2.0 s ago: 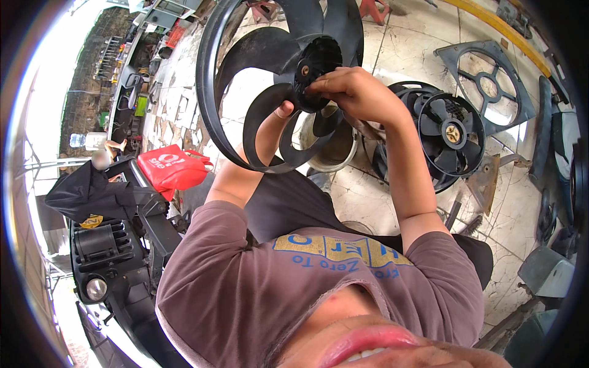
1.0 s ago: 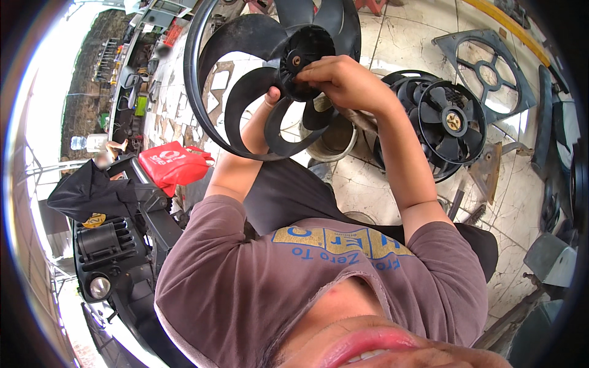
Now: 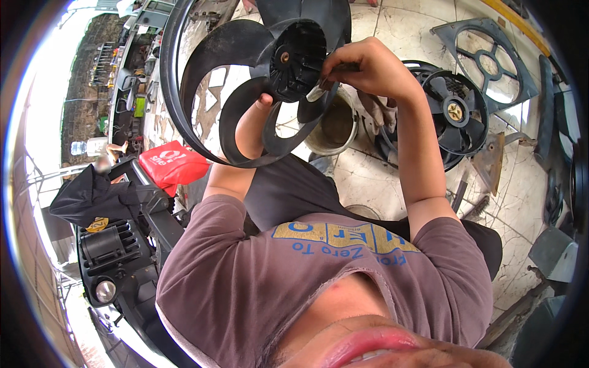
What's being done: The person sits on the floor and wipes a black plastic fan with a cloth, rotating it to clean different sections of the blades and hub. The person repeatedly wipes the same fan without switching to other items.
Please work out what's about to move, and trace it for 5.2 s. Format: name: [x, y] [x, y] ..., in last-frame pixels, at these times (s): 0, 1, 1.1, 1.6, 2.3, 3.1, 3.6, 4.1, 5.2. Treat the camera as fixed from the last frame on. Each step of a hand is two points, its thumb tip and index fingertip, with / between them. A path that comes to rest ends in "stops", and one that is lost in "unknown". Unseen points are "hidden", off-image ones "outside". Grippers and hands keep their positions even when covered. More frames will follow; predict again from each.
black plastic ring fan: [289, 60] [307, 60] [304, 57] [290, 61] [277, 63] [259, 60] [244, 53] [234, 36] [286, 61]
dirty brown cloth: [375, 109] [351, 113] [347, 111] [363, 106] [338, 119] [389, 74] [416, 69] [411, 70] [388, 82]
left hand: [248, 106]/[275, 84] [293, 48]/[319, 42] [294, 46]/[321, 40] [280, 62]/[309, 50] [259, 71]/[288, 54] [246, 49]/[267, 38] [237, 31]/[248, 26] [241, 46]/[250, 41] [244, 59]/[287, 41]
right hand: [334, 77]/[326, 70] [315, 82]/[314, 74] [315, 81]/[314, 74] [317, 62]/[319, 53] [299, 88]/[290, 82] [366, 22]/[362, 15] [404, 19]/[396, 11] [392, 21]/[389, 13] [294, 44]/[295, 37]

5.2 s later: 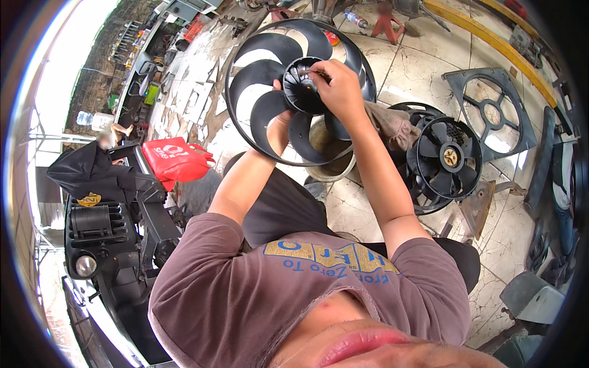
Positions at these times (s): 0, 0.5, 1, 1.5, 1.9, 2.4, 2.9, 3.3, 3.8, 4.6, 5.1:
black plastic ring fan: [302, 87] [301, 91] [309, 91] [306, 89] [309, 94] [312, 97] [315, 95] [315, 96] stops
dirty brown cloth: [390, 125] [377, 130] [382, 141] [380, 134] [382, 145] [387, 148] [391, 140] [403, 141] [392, 138] [383, 127] [378, 125]
left hand: [264, 78]/[306, 68] [265, 80]/[307, 72] [266, 81]/[306, 75] [263, 85]/[298, 78] [269, 85]/[308, 84] [280, 83]/[317, 85] [281, 80]/[319, 82] [277, 81]/[320, 82] [278, 82]/[316, 82] [289, 90]/[309, 90] [294, 94]/[314, 91]
right hand: [312, 75]/[315, 68] [303, 101]/[295, 96] [308, 95]/[296, 88] [312, 100]/[298, 88] [309, 97]/[300, 85] [323, 101]/[305, 87] [322, 94]/[307, 86] [328, 93]/[312, 86] [319, 93]/[314, 88] [312, 92]/[311, 86] [310, 95]/[310, 87]

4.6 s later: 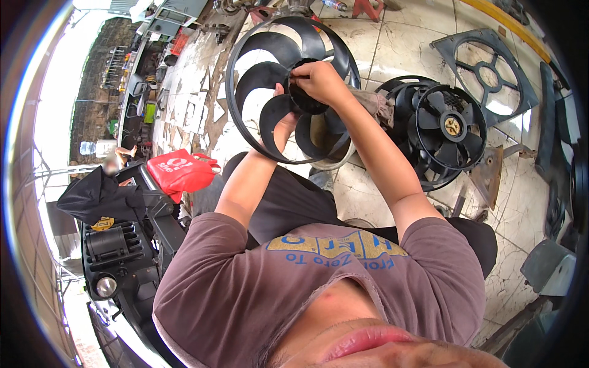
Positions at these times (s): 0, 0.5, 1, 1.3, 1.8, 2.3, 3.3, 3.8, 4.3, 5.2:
black plastic ring fan: [298, 88] [298, 89] [300, 84] [279, 79] [289, 79] [300, 84] [289, 89] [295, 80] [300, 86] [300, 80]
dirty brown cloth: [374, 105] [369, 103] [374, 109] [355, 52] [398, 88] [373, 102] [378, 109] [389, 104] [375, 104] [329, 56]
left hand: [273, 84]/[294, 81] [278, 87]/[299, 80] [274, 83]/[299, 81] [240, 83]/[277, 63] [244, 83]/[280, 66] [275, 84]/[298, 72] [257, 81]/[290, 71] [259, 75]/[292, 66] [282, 83]/[311, 79] [268, 78]/[297, 73]
right hand: [294, 82]/[293, 76] [294, 85]/[292, 77] [300, 73]/[301, 70] [347, 25]/[349, 21] [324, 37]/[324, 31] [295, 74]/[295, 70] [298, 92]/[298, 87] [318, 47]/[320, 43] [300, 70]/[304, 69] [334, 40]/[339, 37]

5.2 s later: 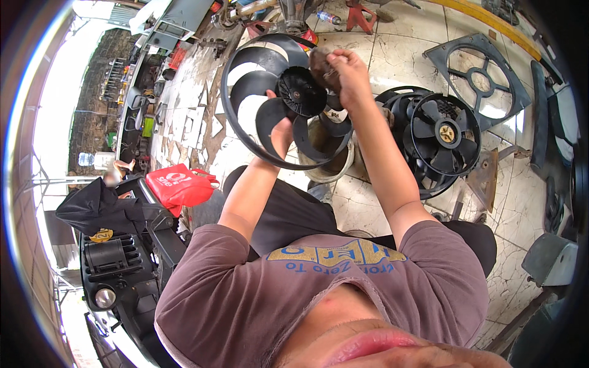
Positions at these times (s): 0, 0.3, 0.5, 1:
dirty brown cloth: [324, 70] [348, 52] [318, 69] [372, 116]
left hand: [266, 93]/[294, 87] [250, 93]/[291, 75] [265, 90]/[294, 83] [272, 96]/[300, 92]
right hand: [329, 54]/[334, 51] [351, 43]/[356, 38] [319, 63]/[318, 54] [307, 75]/[306, 65]

